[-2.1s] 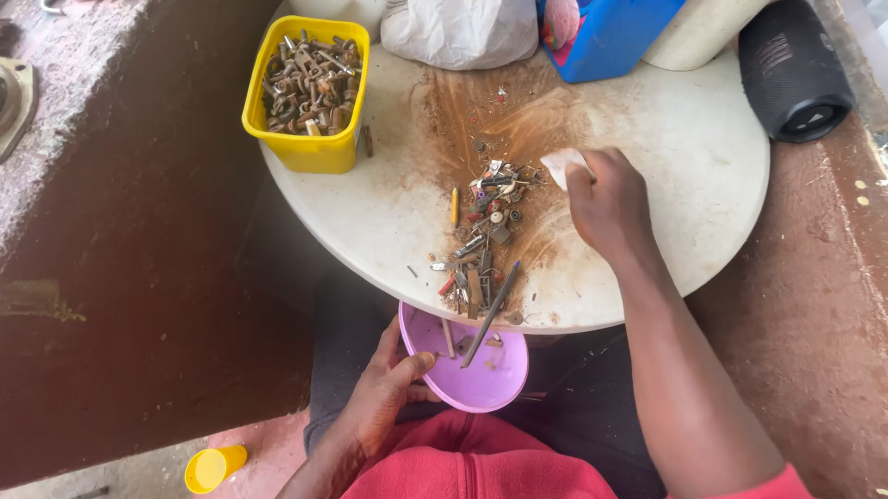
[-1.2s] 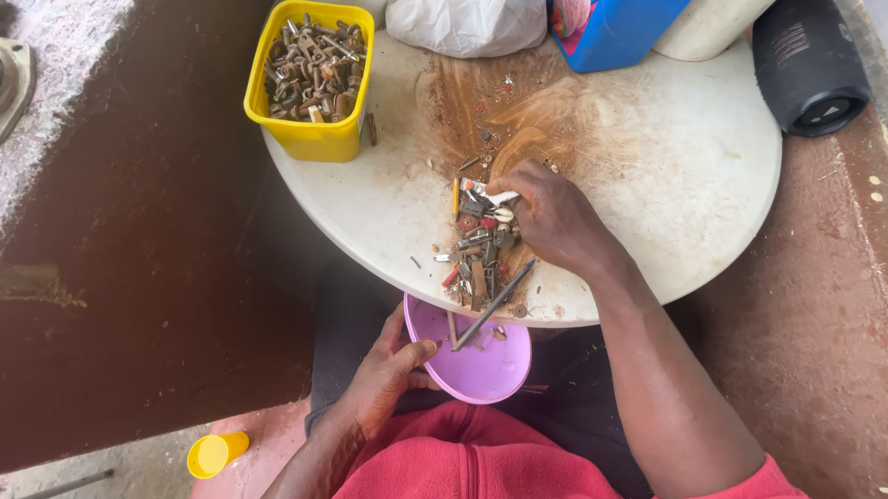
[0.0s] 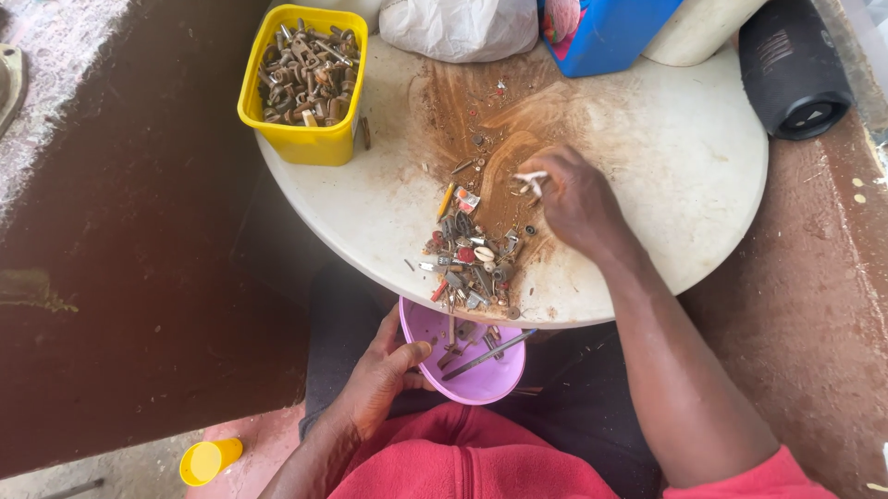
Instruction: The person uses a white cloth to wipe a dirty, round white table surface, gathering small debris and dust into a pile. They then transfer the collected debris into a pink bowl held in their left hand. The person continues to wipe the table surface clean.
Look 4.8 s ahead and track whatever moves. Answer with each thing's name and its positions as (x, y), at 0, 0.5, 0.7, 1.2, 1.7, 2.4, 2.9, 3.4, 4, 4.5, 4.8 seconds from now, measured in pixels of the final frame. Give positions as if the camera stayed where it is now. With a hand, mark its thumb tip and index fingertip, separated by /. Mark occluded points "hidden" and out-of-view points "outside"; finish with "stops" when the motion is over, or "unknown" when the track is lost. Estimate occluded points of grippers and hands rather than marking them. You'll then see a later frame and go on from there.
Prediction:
small white cloth: (530, 180) (501, 247) (492, 267) (485, 274) (480, 137) (446, 268) (401, 269) (507, 195) (478, 153) (468, 226) (464, 241)
pile of small metal scraps and debris: (472, 261) (469, 267) (462, 274) (452, 262) (455, 250) (450, 297) (455, 327) (478, 273) (478, 273) (477, 271) (475, 282)
short yellow pencil: (445, 201) (445, 201) (445, 201) (445, 201) (445, 201) (445, 201) (445, 201) (445, 201) (445, 201) (445, 201) (460, 281)
right hand: (540, 180)/(521, 177) (525, 254)/(489, 239) (512, 273)/(481, 258) (497, 281)/(474, 261) (492, 132)/(469, 136) (472, 261)/(431, 277) (420, 257)/(386, 276) (531, 194)/(493, 188) (505, 156)/(463, 153) (497, 228)/(450, 224) (463, 224)/(440, 239)

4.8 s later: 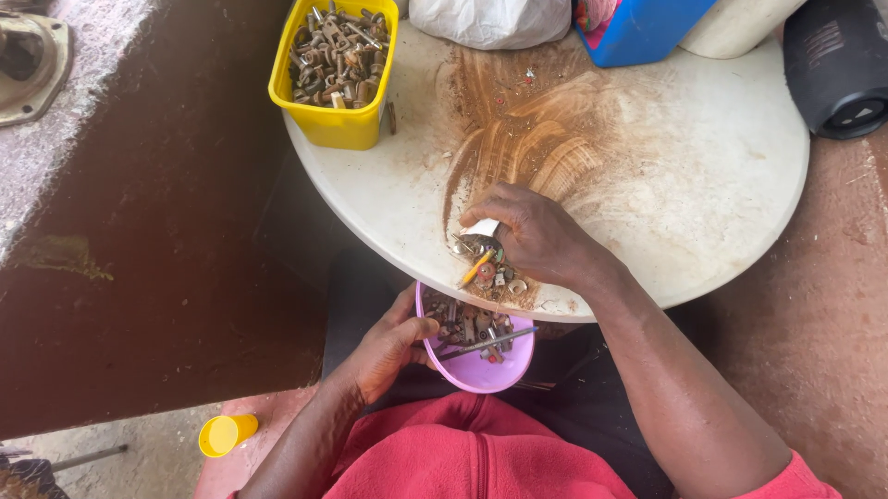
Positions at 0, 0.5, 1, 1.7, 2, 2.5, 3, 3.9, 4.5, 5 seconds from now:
small white cloth: (481, 227) (474, 252) (462, 285) (527, 226) (491, 263) (541, 250) (519, 269) (566, 145) (620, 102) (622, 103)
pile of small metal scraps and debris: (491, 269) (476, 288) (468, 321) (469, 327) (469, 328) (470, 331) (469, 335) (476, 339) stops
short yellow pencil: (476, 268) (465, 307) (446, 342) (450, 347) (450, 349) (449, 349) (448, 355) (457, 357) stops
left hand: (440, 325)/(433, 278) (437, 325)/(429, 277) (439, 326)/(432, 279) (442, 331)/(435, 282) (443, 333)/(435, 284) (444, 335)/(433, 285) (430, 342)/(437, 287) (443, 341)/(447, 291) stops
right hand: (481, 211)/(458, 225) (487, 232)/(446, 249) (477, 262)/(439, 283) (550, 223)/(515, 213) (509, 249)/(472, 250) (553, 246)/(524, 232) (523, 278)/(502, 255) (573, 130)/(563, 129) (640, 96)/(626, 80) (641, 94)/(626, 82)

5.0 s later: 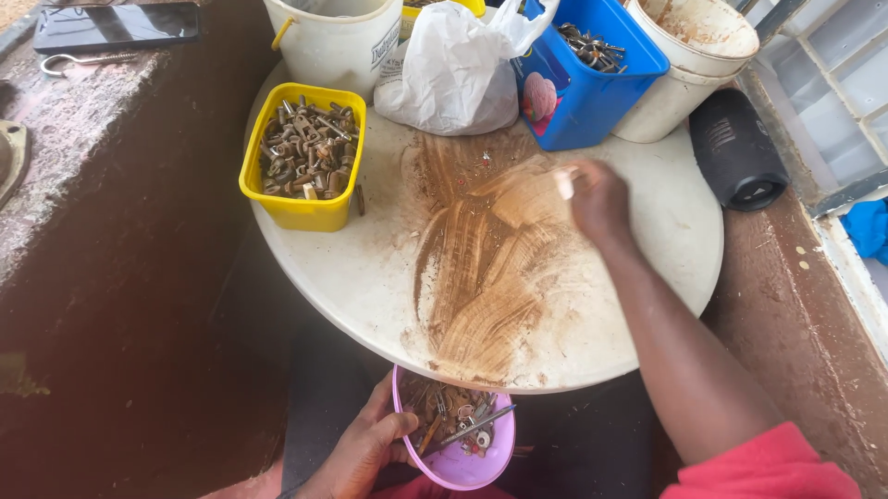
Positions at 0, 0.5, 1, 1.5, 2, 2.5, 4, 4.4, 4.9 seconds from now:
small white cloth: (565, 183) (504, 182) (600, 192) (630, 209) (594, 233) (558, 278) (533, 153) (512, 148) (492, 146)
right hand: (580, 176)/(566, 165) (506, 180)/(497, 180) (614, 196)/(597, 184) (645, 211)/(630, 200) (607, 231)/(591, 216) (573, 283)/(550, 261) (544, 155)/(533, 140) (524, 149)/(503, 141) (501, 143)/(483, 140)

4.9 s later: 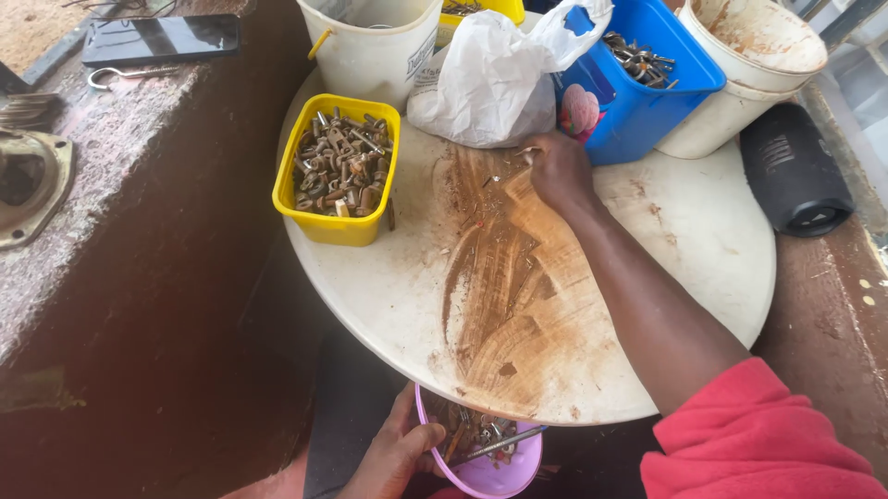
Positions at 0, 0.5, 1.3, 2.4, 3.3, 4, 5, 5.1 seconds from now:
small white cloth: (529, 155) (458, 156) (466, 181) (473, 161) (416, 229) (434, 204) (533, 213) (520, 243)
short rusty metal pin: (390, 215) (390, 215) (390, 215) (390, 215) (411, 234) (459, 240) (495, 311) (495, 311)
right hand: (539, 153)/(519, 149) (456, 159)/(446, 155) (465, 181)/(460, 190) (488, 159)/(461, 160) (418, 220)/(401, 235) (426, 208)/(424, 220) (536, 215)/(525, 209) (526, 250)/(512, 243)

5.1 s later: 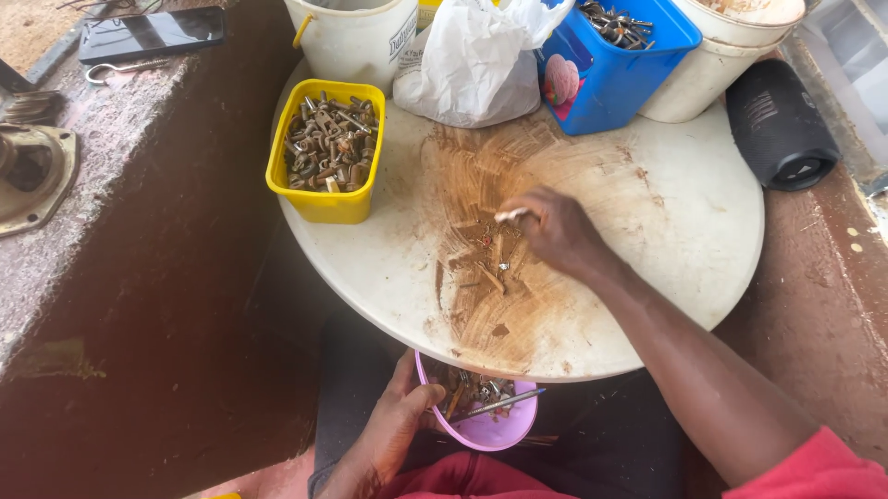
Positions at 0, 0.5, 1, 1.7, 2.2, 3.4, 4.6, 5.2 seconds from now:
small white cloth: (511, 215) (507, 169) (497, 171) (484, 228) (488, 263) (447, 246) (486, 307) (491, 271)
short rusty metal pin: (491, 277) (491, 277) (491, 277) (491, 277) (491, 277) (491, 277) (485, 333) hidden
left hand: (439, 394)/(438, 344) (441, 396)/(439, 343) (442, 396)/(444, 349) (437, 396)/(439, 346) (438, 395)/(437, 344) (440, 391)/(424, 341) stops
right hand: (517, 221)/(502, 216) (508, 160)/(504, 181) (494, 167)/(491, 167) (485, 222)/(476, 232) (485, 264)/(480, 273) (449, 249)/(450, 257) (493, 299)/(475, 302) (500, 273)/(483, 269)

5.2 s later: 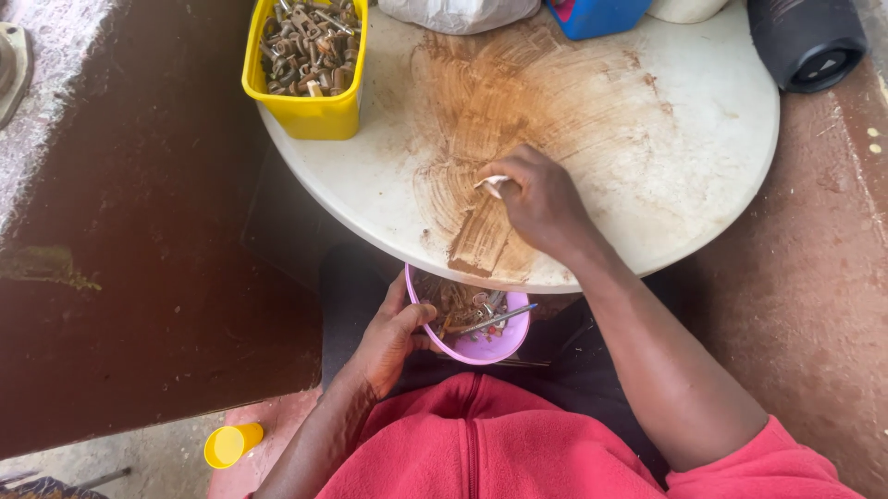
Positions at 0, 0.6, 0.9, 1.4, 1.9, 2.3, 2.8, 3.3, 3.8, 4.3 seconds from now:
pink plastic bowl: (469, 309) (469, 313) (469, 312) (481, 316) stops
small white cloth: (493, 183) (419, 225) (477, 289) (505, 252) (556, 217) (573, 206) (553, 175) (602, 146) (588, 141) (510, 222)
pile of small metal scraps and debris: (465, 306) (465, 307) (462, 310) (475, 308) stops
long dark metal rod: (495, 320) (495, 324) (489, 327) (509, 325) stops
left hand: (440, 309)/(421, 262) (441, 311)/(422, 263) (440, 312)/(423, 265) (451, 314)/(433, 268) stops
right hand: (502, 185)/(484, 182) (418, 212)/(406, 231) (494, 260)/(458, 291) (509, 254)/(487, 245) (545, 215)/(550, 219) (573, 203)/(567, 201) (565, 160)/(551, 161) (614, 144)/(607, 140) (599, 140)/(593, 141) (516, 230)/(512, 226)

